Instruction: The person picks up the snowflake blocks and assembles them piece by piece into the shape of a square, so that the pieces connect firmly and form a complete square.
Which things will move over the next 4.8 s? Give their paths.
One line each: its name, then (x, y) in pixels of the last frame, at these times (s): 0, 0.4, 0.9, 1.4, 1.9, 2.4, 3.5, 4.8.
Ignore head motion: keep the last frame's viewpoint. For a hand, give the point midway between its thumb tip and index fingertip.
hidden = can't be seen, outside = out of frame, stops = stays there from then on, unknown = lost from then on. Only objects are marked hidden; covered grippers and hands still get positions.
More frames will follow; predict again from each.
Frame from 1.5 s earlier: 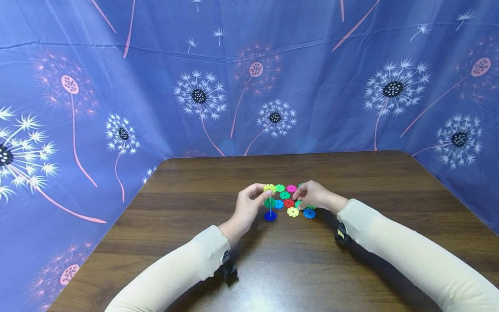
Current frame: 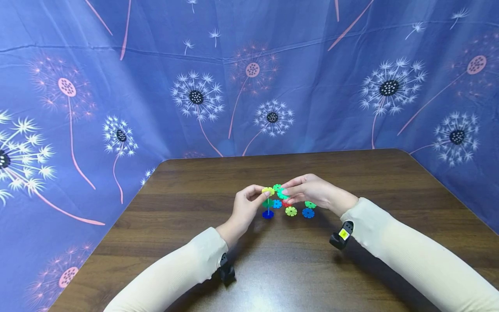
light green snowflake block: (310, 205) (310, 205) (310, 205) (310, 205) (310, 205) (310, 205) (306, 199) (287, 192)
right hand: (288, 191) (285, 191) (282, 193) (280, 191) (288, 181) (303, 183) (308, 200) (291, 194)

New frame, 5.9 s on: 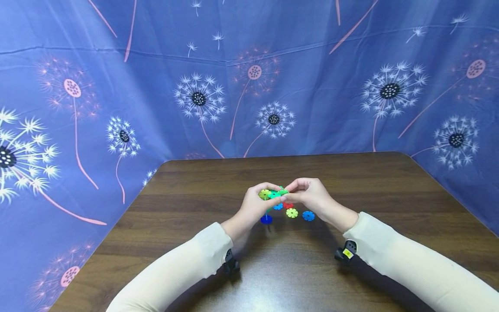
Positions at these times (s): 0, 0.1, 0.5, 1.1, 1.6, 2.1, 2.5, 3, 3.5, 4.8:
dark blue snowflake block: (319, 201) (319, 201) (319, 201) (319, 201) (320, 200) (319, 200) (319, 200) (308, 197) (296, 197) (292, 199)
right hand: (288, 197) (288, 197) (296, 197) (309, 185) (320, 196) (326, 203) (325, 202) (313, 196) (301, 196) (297, 197)

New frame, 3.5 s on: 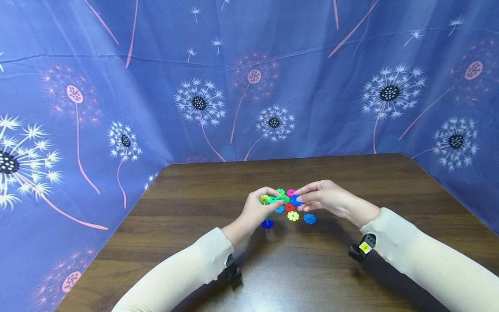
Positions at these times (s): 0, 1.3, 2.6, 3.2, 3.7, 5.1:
left hand: (288, 201) (290, 204) (297, 202) stops
right hand: (302, 199) (298, 200) (309, 184) (307, 190) (308, 195) (303, 198)

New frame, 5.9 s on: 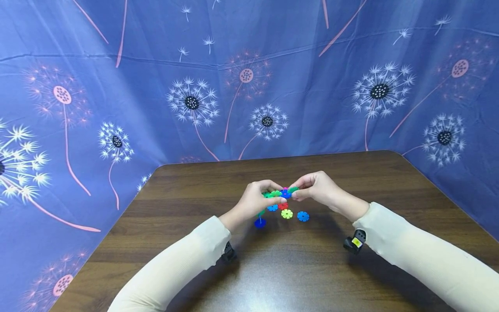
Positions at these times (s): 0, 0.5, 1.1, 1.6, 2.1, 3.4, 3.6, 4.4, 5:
multicolored snowflake block assembly: (269, 202) (267, 208) (266, 208) (276, 215) (278, 217) (282, 221) (282, 221) (283, 221) (283, 225)
dark blue snowflake block: (285, 193) (282, 191) (275, 190) (274, 192) hidden hidden hidden hidden hidden
dark green snowflake block: (293, 190) (289, 188) (283, 187) (280, 189) (272, 195) (270, 199) (270, 199) (270, 202) (266, 202)
light blue snowflake block: (302, 216) (302, 216) (302, 216) (302, 216) (303, 214) (282, 200) (281, 200) (278, 202) (277, 201)
left hand: (290, 197) (292, 193) (286, 192) (285, 192) (279, 198) (275, 202) stops
right hand: (296, 195) (293, 192) (298, 194) (305, 212) (306, 218) (287, 198) (287, 198) (283, 201) (290, 194)

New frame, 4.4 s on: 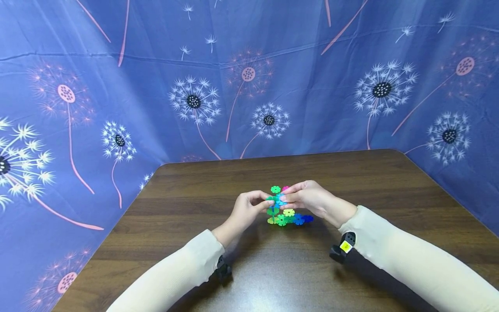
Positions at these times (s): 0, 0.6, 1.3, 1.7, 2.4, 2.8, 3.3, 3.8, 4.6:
right hand: (285, 199) (292, 193) (295, 186) (293, 187) (293, 191) (294, 191) (294, 189) (296, 197) (294, 198)

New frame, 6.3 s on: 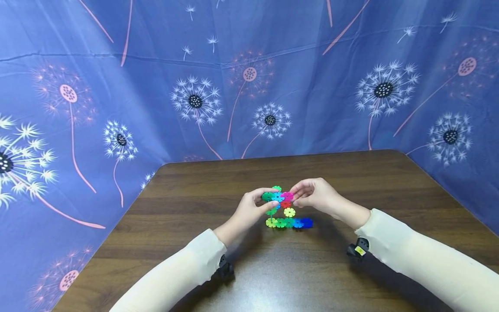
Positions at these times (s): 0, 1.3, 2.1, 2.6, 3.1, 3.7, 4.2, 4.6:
yellow snowflake block: (289, 212) (289, 212) (295, 213) (298, 202) (299, 196) (297, 195) (297, 197) (293, 198)
right hand: (297, 201) (293, 207) (299, 214) (301, 202) (303, 197) (300, 197) (299, 199) (296, 199)

